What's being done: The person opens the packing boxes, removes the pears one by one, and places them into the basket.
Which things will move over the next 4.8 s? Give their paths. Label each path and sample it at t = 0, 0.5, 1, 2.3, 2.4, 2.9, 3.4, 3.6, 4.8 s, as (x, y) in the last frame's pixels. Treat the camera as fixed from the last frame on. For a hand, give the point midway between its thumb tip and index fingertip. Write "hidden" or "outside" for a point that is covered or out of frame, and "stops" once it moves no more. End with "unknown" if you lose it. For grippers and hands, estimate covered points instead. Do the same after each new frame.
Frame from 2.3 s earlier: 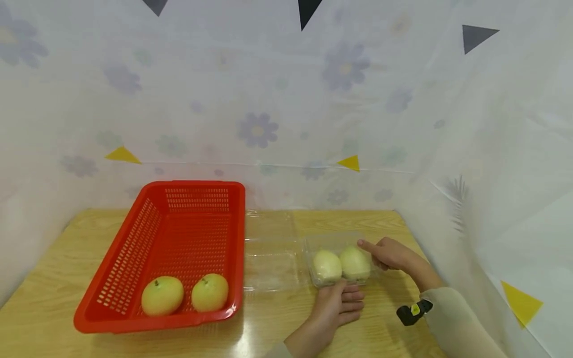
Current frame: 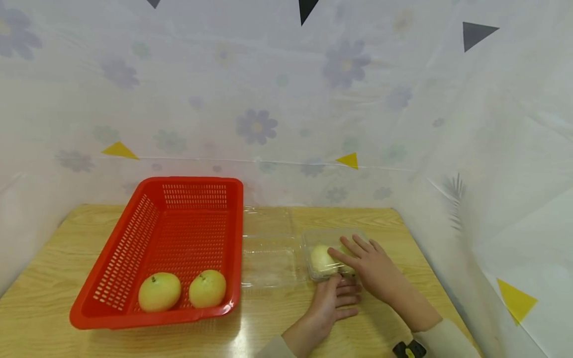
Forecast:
clear plastic clamshell box: (336, 255) (336, 254) (336, 253) (338, 250) (338, 250) (338, 247) (337, 244) (338, 243) (335, 239)
right hand: (347, 260) (348, 255) (349, 255) (354, 231) (354, 228) (360, 216) (362, 210) stops

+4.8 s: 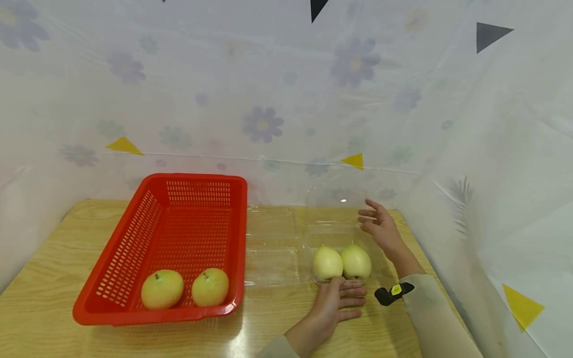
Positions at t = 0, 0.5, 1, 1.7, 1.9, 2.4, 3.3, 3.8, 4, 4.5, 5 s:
left hand: (356, 283) (356, 283) (357, 283) (357, 282) (357, 282) (357, 283) (361, 294) (352, 267) (346, 258) stops
right hand: (366, 210) (366, 213) (363, 216) (360, 222) (360, 223) (364, 225) (359, 251) stops

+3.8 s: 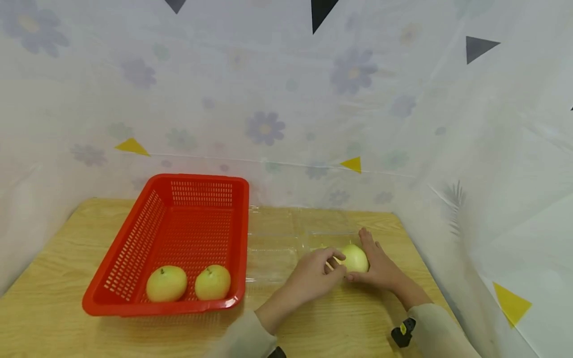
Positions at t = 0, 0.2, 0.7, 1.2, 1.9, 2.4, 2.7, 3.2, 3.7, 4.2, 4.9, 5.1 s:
pale yellow pear: (329, 263) (330, 261) (332, 261) (333, 261) (332, 253) (328, 244) (326, 244) (320, 244) (296, 236) (262, 228) (225, 229) (220, 229)
left hand: (350, 266) (344, 257) (343, 259) (344, 262) (346, 261) (349, 256) (348, 256) (340, 250) (316, 241) (280, 231) (242, 230) (236, 230)

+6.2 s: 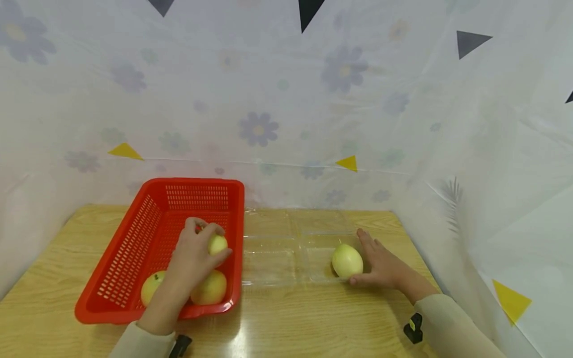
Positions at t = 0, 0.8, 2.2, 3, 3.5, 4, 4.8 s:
left hand: (228, 244) (229, 243) (228, 248) (227, 245) (252, 240) (308, 254) (341, 256)

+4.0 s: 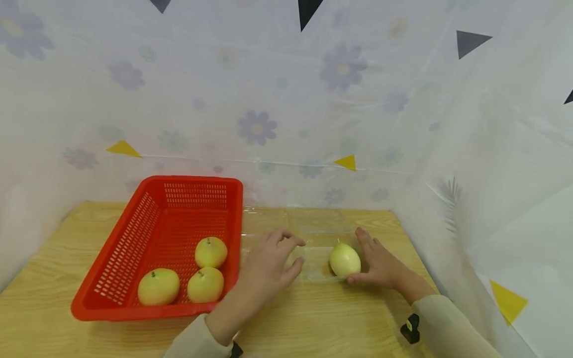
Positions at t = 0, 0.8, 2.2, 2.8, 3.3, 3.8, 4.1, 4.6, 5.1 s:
pale yellow pear: (345, 261) (345, 261) (348, 260) (348, 259) (348, 259) (346, 258) (345, 258) (341, 257) (335, 253)
left hand: (306, 253) (339, 254) (360, 254) (361, 252) (361, 254) (358, 254) (357, 256) (354, 256) (348, 253)

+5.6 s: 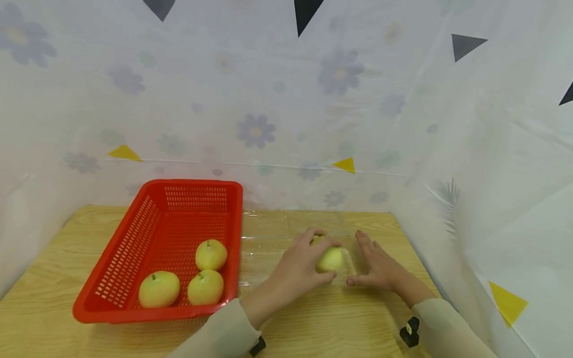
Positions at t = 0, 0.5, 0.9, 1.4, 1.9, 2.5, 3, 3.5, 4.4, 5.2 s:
pale yellow pear: (328, 257) (310, 257) (294, 256) (259, 248) (225, 242) (199, 239) (187, 240) (180, 243) (179, 252) (180, 256)
left hand: (341, 259) (325, 260) (308, 258) (272, 249) (238, 243) (212, 240) (198, 240) (192, 240) (191, 248) (192, 252)

